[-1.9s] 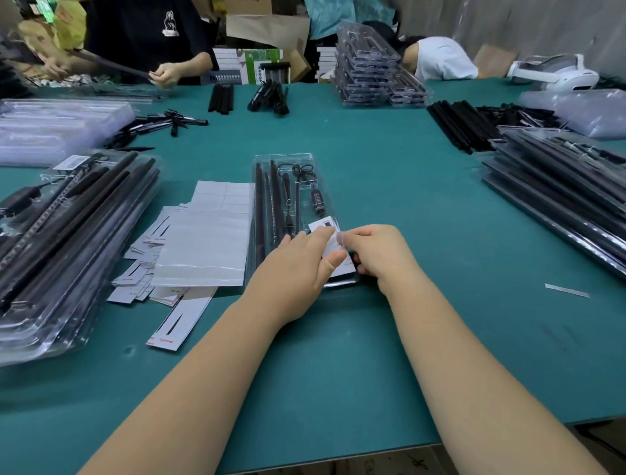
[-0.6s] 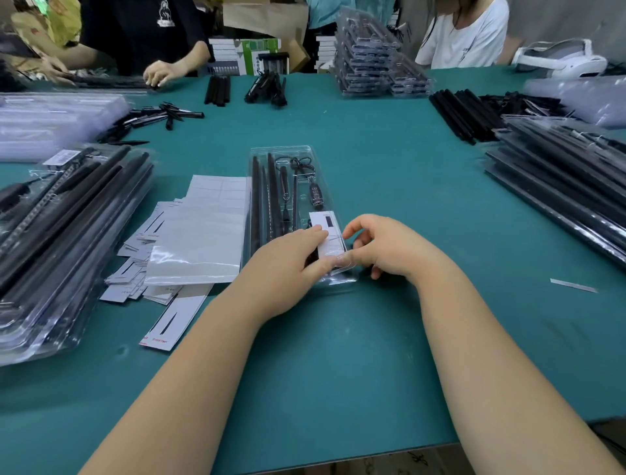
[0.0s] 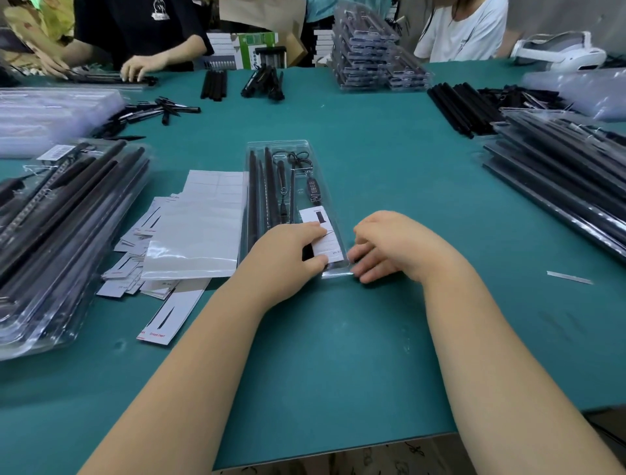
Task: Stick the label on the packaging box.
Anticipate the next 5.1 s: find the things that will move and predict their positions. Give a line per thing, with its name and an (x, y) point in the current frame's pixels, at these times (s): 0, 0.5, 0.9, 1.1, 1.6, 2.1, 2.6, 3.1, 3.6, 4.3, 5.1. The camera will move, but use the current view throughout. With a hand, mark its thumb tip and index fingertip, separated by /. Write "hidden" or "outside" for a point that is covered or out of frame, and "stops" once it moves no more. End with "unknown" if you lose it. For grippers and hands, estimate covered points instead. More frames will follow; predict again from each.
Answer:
clear blister pack with black rods and cable: (289, 205) (288, 207) (287, 206) (287, 206) (287, 207) (287, 207) (287, 204) (289, 206) (288, 209) (302, 210) (300, 205)
small white product card: (322, 234) (320, 234) (322, 233) (321, 234) (322, 233) (316, 230) (318, 228) (319, 228) (320, 228) (333, 222) (333, 220)
left hand: (325, 252)/(327, 226) (329, 268)/(326, 227) (332, 276)/(327, 225) (331, 271)/(328, 225) (330, 259)/(326, 220) (327, 256)/(328, 225) (331, 272)/(330, 226) (337, 269)/(332, 229) (340, 273)/(332, 229) (354, 253)/(338, 229) (327, 257)/(337, 233)
right hand: (352, 238)/(348, 241) (342, 254)/(353, 273) (354, 249)/(348, 244) (352, 256)/(350, 248) (349, 257)/(349, 255) (349, 259)/(325, 251) (351, 266)/(326, 251) (349, 260)/(346, 257) (343, 248)/(349, 275) (338, 248)/(350, 260) (330, 247)/(343, 258)

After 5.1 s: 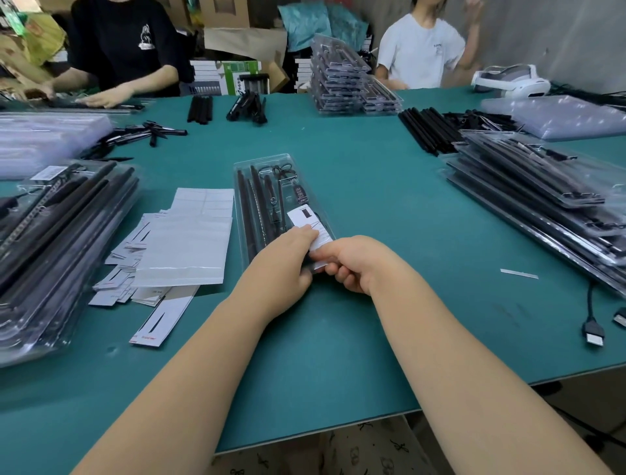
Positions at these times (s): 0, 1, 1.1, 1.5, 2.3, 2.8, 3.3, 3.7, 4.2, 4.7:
clear blister pack with black rods and cable: (281, 216) (269, 181) (261, 175) (335, 200) (318, 225) (319, 226) (317, 226) (305, 237) (302, 248) (302, 253)
small white product card: (311, 229) (278, 187) (278, 188) (278, 192) (279, 259) (269, 261) (268, 263) (266, 266) (278, 280) (274, 286)
left hand: (306, 262)/(315, 241) (274, 227)/(271, 196) (251, 205)/(240, 180) (275, 206)/(287, 194) (288, 240)/(293, 248) (270, 234)/(276, 249) (283, 230)/(281, 249) (280, 240)/(280, 248) (282, 249)/(255, 273) (175, 204)/(178, 224)
right hand: (309, 253)/(320, 262) (318, 206)/(296, 239) (311, 216)/(304, 231) (335, 210)/(338, 205) (334, 232)/(341, 229) (334, 224)/(342, 223) (332, 224)/(336, 223) (328, 224)/(354, 212) (328, 247)/(325, 230) (331, 246)/(322, 234)

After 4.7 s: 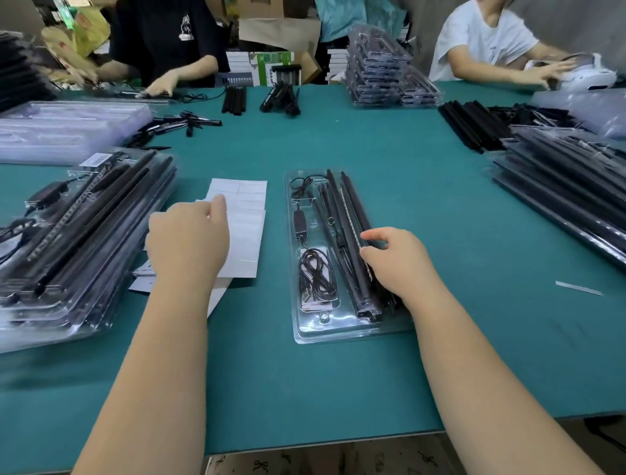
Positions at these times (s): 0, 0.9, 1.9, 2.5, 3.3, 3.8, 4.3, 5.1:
sheet of barcode labels: (233, 228) (240, 199) (352, 274) (320, 292) (319, 342) (333, 342) (335, 336) (322, 326)
small barcode sticker: hidden hidden (339, 177) (323, 184) (332, 237) (334, 237) (361, 223) (401, 205)
left hand: (214, 195)/(214, 215) (220, 195)/(226, 192) (297, 214)/(305, 180) (293, 205)/(299, 215) (321, 233)/(327, 251) (325, 228)/(330, 251) (324, 222)/(334, 244) (293, 219)/(295, 228)
right hand: (367, 246)/(358, 232) (366, 245)/(358, 229) (359, 228)/(350, 228) (341, 241)/(334, 238) (326, 243)/(327, 231) (336, 234)/(329, 239) (373, 211)/(369, 220) (404, 204)/(401, 214)

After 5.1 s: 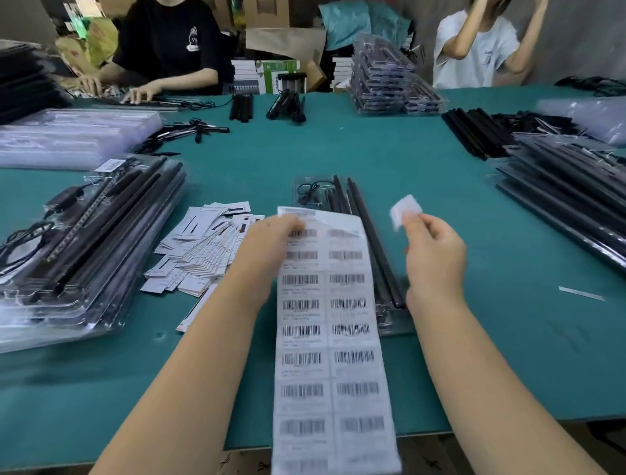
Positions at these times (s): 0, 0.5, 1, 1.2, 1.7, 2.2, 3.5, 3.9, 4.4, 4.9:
clear blister pack with black rods and cable: (368, 245) (368, 245) (368, 245) (368, 245) (368, 245) (341, 254) (339, 289) (342, 285) stops
small white product card: (314, 292) (314, 292) (314, 292) (314, 292) (314, 292) (319, 282) (314, 327) (317, 330) (321, 335) (321, 335)
sheet of barcode labels: (327, 328) (187, 212) (221, 223) stops
small barcode sticker: (405, 211) (398, 210) (362, 226) (351, 233) (340, 223) (393, 213) (317, 181) (296, 202) (297, 208) (299, 212)
left hand: (300, 223)/(302, 232) (181, 217)/(174, 219) (355, 247)/(349, 250) (344, 241)/(342, 244) (324, 228)/(313, 212) (302, 228)/(295, 223) (332, 241)/(305, 210) (335, 250)/(305, 218) stops
right hand: (408, 210)/(405, 219) (399, 219)/(395, 213) (364, 225)/(373, 201) (357, 228)/(358, 228) (350, 227)/(349, 218) (396, 219)/(399, 212) (324, 176)/(320, 186) (296, 199)/(307, 214) (301, 203)/(314, 217) (290, 202)/(320, 204)

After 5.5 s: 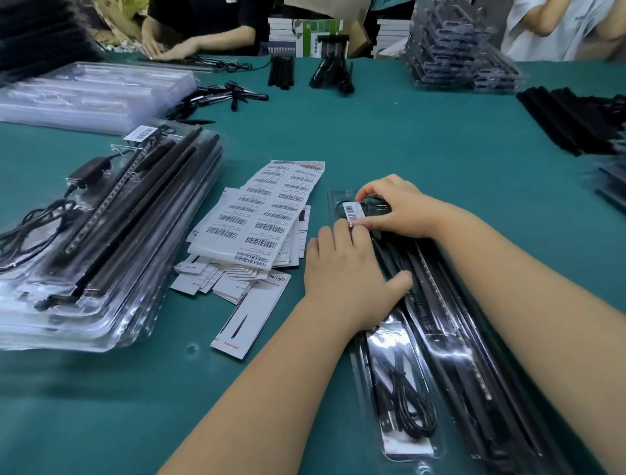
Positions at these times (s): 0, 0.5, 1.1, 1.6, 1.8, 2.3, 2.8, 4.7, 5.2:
small white product card: (399, 389) (399, 389) (399, 389) (399, 389) (399, 389) (398, 376) (394, 371) hidden hidden
small barcode sticker: (354, 213) (357, 215) (354, 211) (361, 210) (361, 210) (358, 205) (333, 201) hidden hidden
left hand: (406, 265)/(360, 227) (404, 268)/(357, 229) (405, 268)/(357, 225) (405, 266)/(360, 228) (407, 264)/(363, 223) (402, 251)/(350, 216) (375, 237)/(327, 205) unknown
right hand: (352, 224)/(354, 203) (337, 205)/(356, 194) (347, 218)/(356, 190) (427, 156)/(424, 165) (449, 210)/(451, 215) (435, 265)/(450, 237) (431, 282)/(438, 235) (425, 258)/(420, 240) (425, 259)/(414, 244)

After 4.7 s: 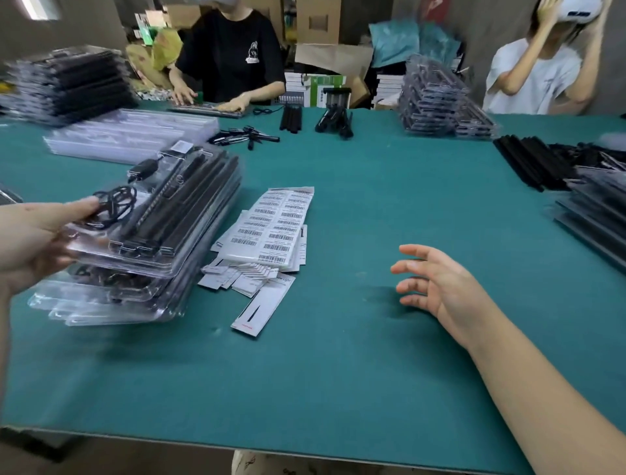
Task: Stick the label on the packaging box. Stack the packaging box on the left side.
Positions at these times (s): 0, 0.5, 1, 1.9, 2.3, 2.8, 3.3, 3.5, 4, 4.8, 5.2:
clear blister pack with black rods and cable: hidden hidden (172, 209) (171, 213) (173, 213) (192, 200) stops
clear blister pack with black rods and cable: (606, 189) (606, 189) (606, 189) (606, 189) (606, 189) (606, 189) (606, 189) (606, 189) outside (586, 205) (539, 217)
right hand: (402, 264)/(398, 250) (402, 264)/(394, 252) (400, 266)/(391, 255) (397, 270)/(388, 260) (397, 270)/(388, 259) (400, 267)/(393, 258) outside outside outside outside (624, 222)/(601, 248)

